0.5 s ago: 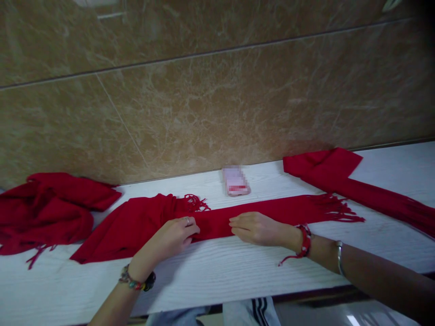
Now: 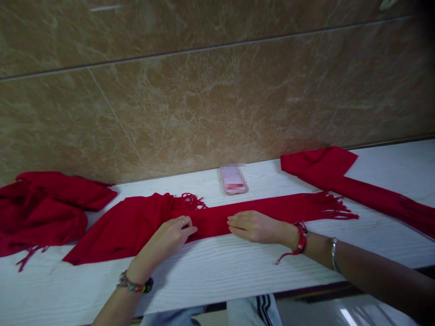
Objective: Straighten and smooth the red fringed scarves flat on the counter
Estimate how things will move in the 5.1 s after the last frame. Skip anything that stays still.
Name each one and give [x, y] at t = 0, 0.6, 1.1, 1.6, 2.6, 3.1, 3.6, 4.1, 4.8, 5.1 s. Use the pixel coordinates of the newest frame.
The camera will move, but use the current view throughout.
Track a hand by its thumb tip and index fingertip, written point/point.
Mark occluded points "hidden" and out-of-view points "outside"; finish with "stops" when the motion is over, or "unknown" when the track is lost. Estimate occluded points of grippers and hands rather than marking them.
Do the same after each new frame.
long red fringed scarf: [203, 223] [205, 223] [212, 220] [217, 217] [215, 218] [219, 215] [226, 214] [225, 214] [224, 215] [221, 215]
left hand: [188, 230]/[196, 232] [203, 225]/[208, 219] [213, 229]/[213, 210] [212, 227]/[211, 208] [214, 228]/[212, 209] [257, 216]/[253, 198] [275, 221]/[279, 205] stops
right hand: [236, 230]/[230, 229] [232, 241]/[218, 224] [258, 223]/[252, 203] [258, 214]/[253, 197] [280, 213]/[273, 197] [298, 197]/[287, 189] [315, 220]/[306, 203] [374, 217]/[370, 223] [357, 203]/[351, 207] [326, 202]/[322, 206]

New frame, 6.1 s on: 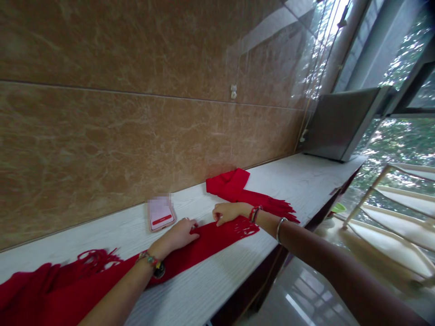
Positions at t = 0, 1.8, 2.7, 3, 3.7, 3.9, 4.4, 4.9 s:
long red fringed scarf: [146, 269] [155, 251] [119, 279] [117, 289] [116, 288] [115, 292] [115, 295] [120, 288]
left hand: [200, 236]/[200, 228] [211, 223]/[211, 212] [101, 272]/[112, 253] [82, 282]/[93, 274] outside/[73, 319] outside/[72, 324] outside [136, 297]/[143, 285]
right hand: [219, 226]/[217, 221] [230, 195]/[226, 193] [163, 252]/[148, 241] [165, 254]/[159, 257] [167, 261]/[165, 268] [169, 263]/[167, 271] [172, 267]/[171, 275] [167, 271]/[164, 280]

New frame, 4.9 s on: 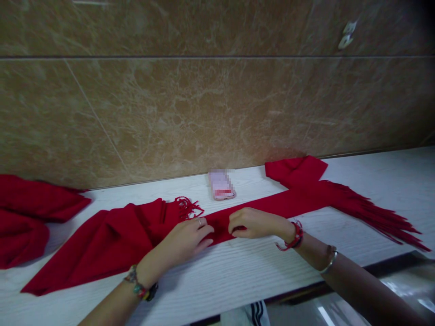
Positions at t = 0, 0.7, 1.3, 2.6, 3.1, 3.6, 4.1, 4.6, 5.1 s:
long red fringed scarf: [198, 231] [203, 230] [201, 230] [206, 225] [207, 225] [205, 226] [202, 229] stops
left hand: [211, 242]/[213, 236] [210, 237]/[211, 219] [204, 239]/[200, 219] [209, 240]/[210, 220] [209, 239]/[211, 220] [211, 239]/[208, 220] [208, 237]/[204, 219] [205, 239]/[201, 219] [211, 240]/[206, 217]
right hand: [234, 233]/[230, 239] [222, 228]/[215, 210] [264, 212]/[257, 199] [312, 206]/[304, 193] [234, 234]/[224, 212] [281, 210]/[273, 197] [217, 238]/[209, 218] [237, 228]/[228, 209] [231, 228]/[223, 208]

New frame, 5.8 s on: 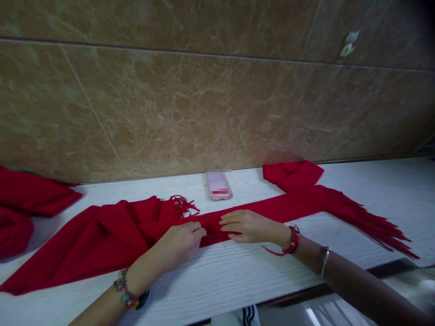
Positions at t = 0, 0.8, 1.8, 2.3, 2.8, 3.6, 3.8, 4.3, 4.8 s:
long red fringed scarf: [198, 231] [199, 231] [199, 231] [200, 232] [201, 231] [200, 228] [199, 230] [195, 231] [207, 225]
left hand: [200, 239]/[204, 239] [204, 241]/[205, 236] [202, 241]/[202, 245] [205, 241]/[207, 241] [206, 240]/[204, 218] [204, 239]/[196, 215] [205, 240]/[197, 215] [209, 239]/[213, 229] [236, 210]/[234, 209]
right hand: [230, 235]/[221, 233] [227, 229]/[221, 228] [227, 236]/[232, 240] [224, 243]/[216, 229] [218, 233]/[212, 210] [252, 222]/[243, 204] [242, 237]/[233, 215] [252, 236]/[242, 222] [267, 230]/[259, 228]

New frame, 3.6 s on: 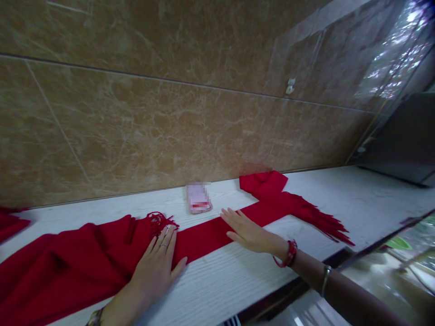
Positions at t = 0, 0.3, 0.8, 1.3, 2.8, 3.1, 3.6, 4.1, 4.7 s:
long red fringed scarf: [180, 245] [179, 248] [174, 249] [187, 241] [199, 230] [213, 215] [234, 207] [230, 210] [227, 213]
left hand: [184, 258]/[176, 232] [185, 258]/[176, 232] [188, 256]/[193, 244] [215, 222]/[214, 221] [223, 209]/[219, 208] [247, 183]/[243, 183] [285, 179]/[285, 178] [281, 184]/[285, 182] [260, 215]/[261, 205]
right hand: [230, 233]/[222, 215] [221, 249]/[213, 227] [231, 246]/[221, 234] [244, 239]/[238, 238] [246, 223]/[243, 223] [268, 204]/[262, 203] [306, 195]/[301, 193] [304, 196]/[296, 193] [297, 196]/[291, 193]

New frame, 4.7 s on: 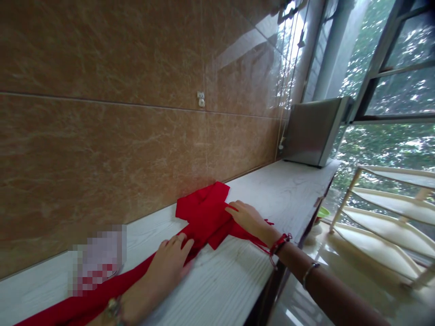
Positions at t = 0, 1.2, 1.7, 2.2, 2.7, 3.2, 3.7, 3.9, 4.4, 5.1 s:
long red fringed scarf: [139, 281] [107, 317] [105, 318] outside outside outside outside outside outside outside
left hand: [190, 260]/[194, 241] [161, 298]/[185, 280] [163, 289]/[186, 268] [167, 296]/[181, 283] outside/[58, 322] outside unknown
right hand: [232, 215]/[226, 213] [232, 224]/[229, 228] unknown

